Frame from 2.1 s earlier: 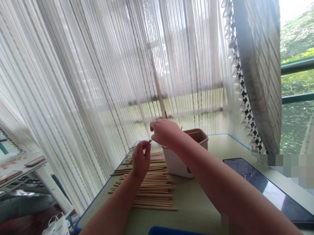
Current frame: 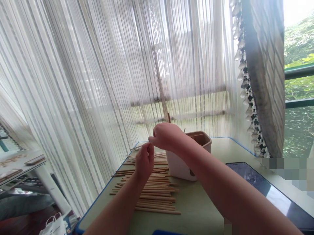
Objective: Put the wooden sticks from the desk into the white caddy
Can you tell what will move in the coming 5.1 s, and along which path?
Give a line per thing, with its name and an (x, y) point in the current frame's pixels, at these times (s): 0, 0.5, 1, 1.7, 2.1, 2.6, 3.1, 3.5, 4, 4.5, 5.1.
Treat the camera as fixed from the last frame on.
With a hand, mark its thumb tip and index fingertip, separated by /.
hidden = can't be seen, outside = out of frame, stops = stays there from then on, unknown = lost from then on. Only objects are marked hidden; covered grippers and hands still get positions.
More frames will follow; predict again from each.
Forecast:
wooden chopstick: hidden hidden (157, 133) (157, 135) (154, 135) (154, 143) (178, 111) (192, 109) (177, 128) (177, 129) (183, 113)
left hand: (152, 148)/(152, 145) (152, 148)/(152, 144) (158, 150)/(158, 156) (159, 151)/(158, 158) (158, 150)/(157, 157) (157, 153)/(157, 160) (160, 153)/(159, 159) (162, 153)/(160, 160) (162, 154)/(160, 161) (164, 155)/(161, 161) (165, 157)/(162, 163)
right hand: (153, 138)/(157, 138) (152, 138)/(156, 139) (160, 111)/(162, 114) (158, 114)/(158, 115) (154, 117)/(154, 117) (148, 128)/(151, 130) (185, 90)/(183, 97) (196, 88)/(195, 96) (174, 113)/(176, 113) (172, 116)/(175, 116) (189, 92)/(188, 95)

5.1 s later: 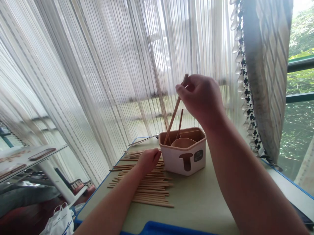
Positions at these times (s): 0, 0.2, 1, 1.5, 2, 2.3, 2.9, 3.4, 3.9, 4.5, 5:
wooden chopstick: (176, 110) (185, 106) (190, 108) (175, 105) (176, 107) (197, 93) (173, 131) (178, 113) (183, 108) (172, 130) (174, 108)
left hand: (160, 152)/(157, 159) (161, 153)/(158, 159) (148, 152)/(151, 153) (149, 154)/(152, 156) (151, 155)/(153, 157) (152, 155)/(154, 158) (153, 156)/(155, 159) (153, 155)/(155, 157) (151, 154)/(153, 157) (154, 156)/(156, 159) (148, 153)/(152, 154)
right hand: (181, 87)/(181, 90) (196, 71)/(195, 80) (203, 55)/(186, 75) (178, 76)/(180, 91) (180, 77)/(179, 91) (205, 56)/(196, 78) (163, 121)/(169, 124) (183, 92)/(176, 89) (201, 96)/(198, 94) (187, 111)/(186, 109) (198, 93)/(199, 90)

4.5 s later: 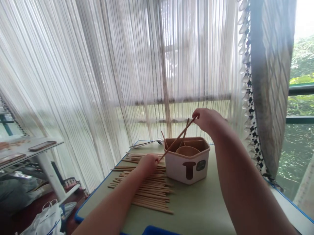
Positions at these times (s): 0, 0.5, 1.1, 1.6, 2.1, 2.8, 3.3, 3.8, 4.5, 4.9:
wooden chopstick: (179, 137) (182, 117) (196, 95) (191, 108) (181, 114) (167, 125) (167, 122) (190, 111) (181, 122) (175, 131)
left hand: (157, 161)/(158, 164) (151, 157)/(154, 158) (153, 157)/(154, 160) (154, 158)/(155, 161) (154, 158)/(155, 161) (155, 160)/(156, 163) stops
right hand: (195, 121)/(193, 118) (208, 106)/(208, 103) (189, 122)/(191, 131) (187, 138)/(189, 141) unknown

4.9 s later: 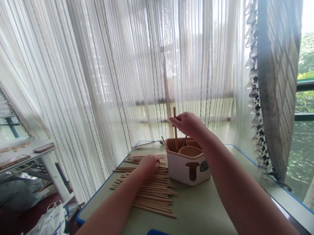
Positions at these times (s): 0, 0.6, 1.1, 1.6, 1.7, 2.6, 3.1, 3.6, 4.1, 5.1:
wooden chopstick: (176, 131) (180, 132) (180, 130) (183, 120) (191, 118) (204, 117) (213, 117) (216, 116) (211, 120) (186, 105)
right hand: (170, 119)/(175, 128) (177, 119)/(185, 127) (183, 117)/(182, 122) (190, 100)/(188, 104) (205, 94)/(200, 97) unknown

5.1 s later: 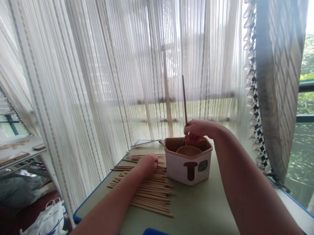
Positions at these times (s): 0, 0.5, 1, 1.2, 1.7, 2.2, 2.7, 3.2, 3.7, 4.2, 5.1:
wooden chopstick: (185, 104) (183, 108) (186, 108) (182, 112) (182, 117) (186, 119) (192, 126) (208, 127) stops
right hand: (184, 134)/(186, 136) (183, 137)/(185, 140) (185, 131)/(186, 136) (183, 136)/(186, 141) (179, 127)/(182, 132) (183, 126)/(185, 129) (187, 113)/(188, 111) (232, 77)/(230, 71) (166, 188)/(164, 185) (167, 187)/(168, 184) (168, 188)/(168, 186)

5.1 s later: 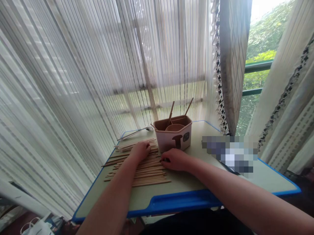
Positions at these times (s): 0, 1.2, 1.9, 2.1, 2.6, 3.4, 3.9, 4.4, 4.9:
wooden chopstick: hidden hidden hidden (149, 172) (149, 164) (156, 169) stops
left hand: (150, 147)/(149, 149) (150, 146)/(148, 149) (150, 146)/(149, 149) (150, 146)/(149, 149) (150, 146)/(149, 149) (150, 146)/(149, 149) (150, 144)/(149, 149) (149, 140)/(149, 148) (149, 141)/(149, 148)
right hand: (162, 163)/(162, 162) (167, 145)/(167, 147) (161, 168)/(162, 164) (162, 171)/(162, 166) (164, 156)/(166, 159) (167, 162)/(168, 164) (170, 159)/(172, 162) (172, 158)/(168, 158) (169, 156)/(173, 159)

